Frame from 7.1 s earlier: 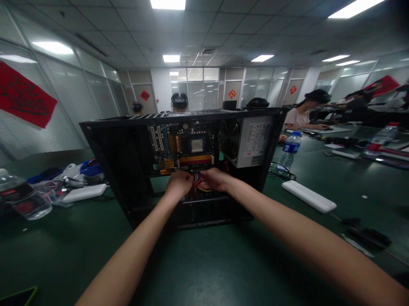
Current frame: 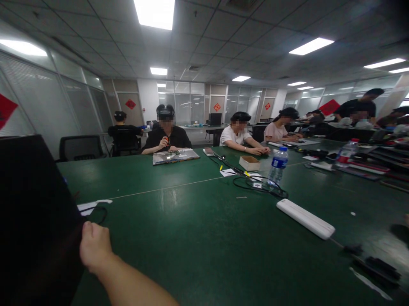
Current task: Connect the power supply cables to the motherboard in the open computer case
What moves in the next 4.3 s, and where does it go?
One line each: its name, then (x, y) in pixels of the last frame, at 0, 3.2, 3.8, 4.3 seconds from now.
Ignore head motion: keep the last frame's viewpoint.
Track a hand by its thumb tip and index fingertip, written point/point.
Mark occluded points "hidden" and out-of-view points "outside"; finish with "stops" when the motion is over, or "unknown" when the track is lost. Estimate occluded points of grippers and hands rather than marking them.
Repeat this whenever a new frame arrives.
black open computer case: hidden (171, 199) (162, 209) (162, 209)
multicolored power cable bundle with black connector: hidden (178, 227) (178, 227) (192, 222)

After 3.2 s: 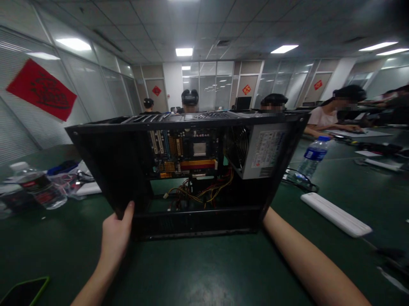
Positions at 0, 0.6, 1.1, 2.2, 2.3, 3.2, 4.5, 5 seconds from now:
multicolored power cable bundle with black connector: (199, 196) (199, 196) (210, 195) (178, 206) (177, 204) (215, 180) (214, 182) (209, 182)
left hand: (137, 202)/(135, 216) (163, 226)/(172, 221) (203, 199)/(205, 199) (184, 151)/(183, 175) (180, 147)/(183, 172) (195, 174)/(203, 157) (194, 174)/(200, 183) (193, 176)/(199, 175)

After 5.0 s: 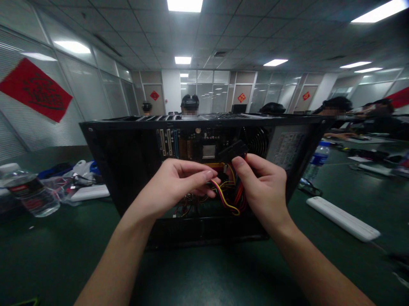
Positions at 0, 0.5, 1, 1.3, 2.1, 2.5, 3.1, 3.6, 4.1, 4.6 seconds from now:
multicolored power cable bundle with black connector: (234, 184) (236, 183) (222, 181) (222, 181) (222, 179) (212, 179) (208, 196) (207, 191) stops
left hand: (217, 176)/(220, 176) (212, 174)/(213, 186) (216, 168)/(214, 174) (217, 170)/(216, 176) (215, 163)/(215, 175) (210, 160)/(212, 171) (204, 187)/(205, 192) (200, 184)/(200, 189) (206, 184)/(198, 186) (205, 183)/(198, 185)
right hand: (232, 159)/(234, 179) (240, 154)/(238, 173) (221, 165)/(214, 176) (222, 168)/(216, 171) (232, 162)/(227, 155) (213, 164)/(215, 164) (210, 184)/(212, 188) (212, 184)/(213, 188) (210, 183)/(212, 187) (208, 180)/(204, 184)

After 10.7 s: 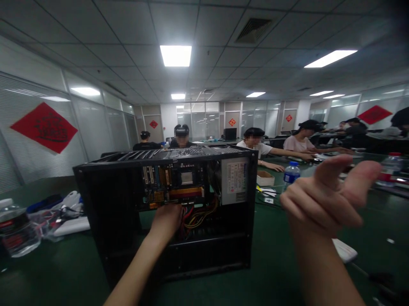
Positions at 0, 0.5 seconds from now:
left hand: (181, 210)/(181, 213) (189, 214)/(188, 209)
right hand: (381, 162)/(349, 144) (275, 168)/(209, 180)

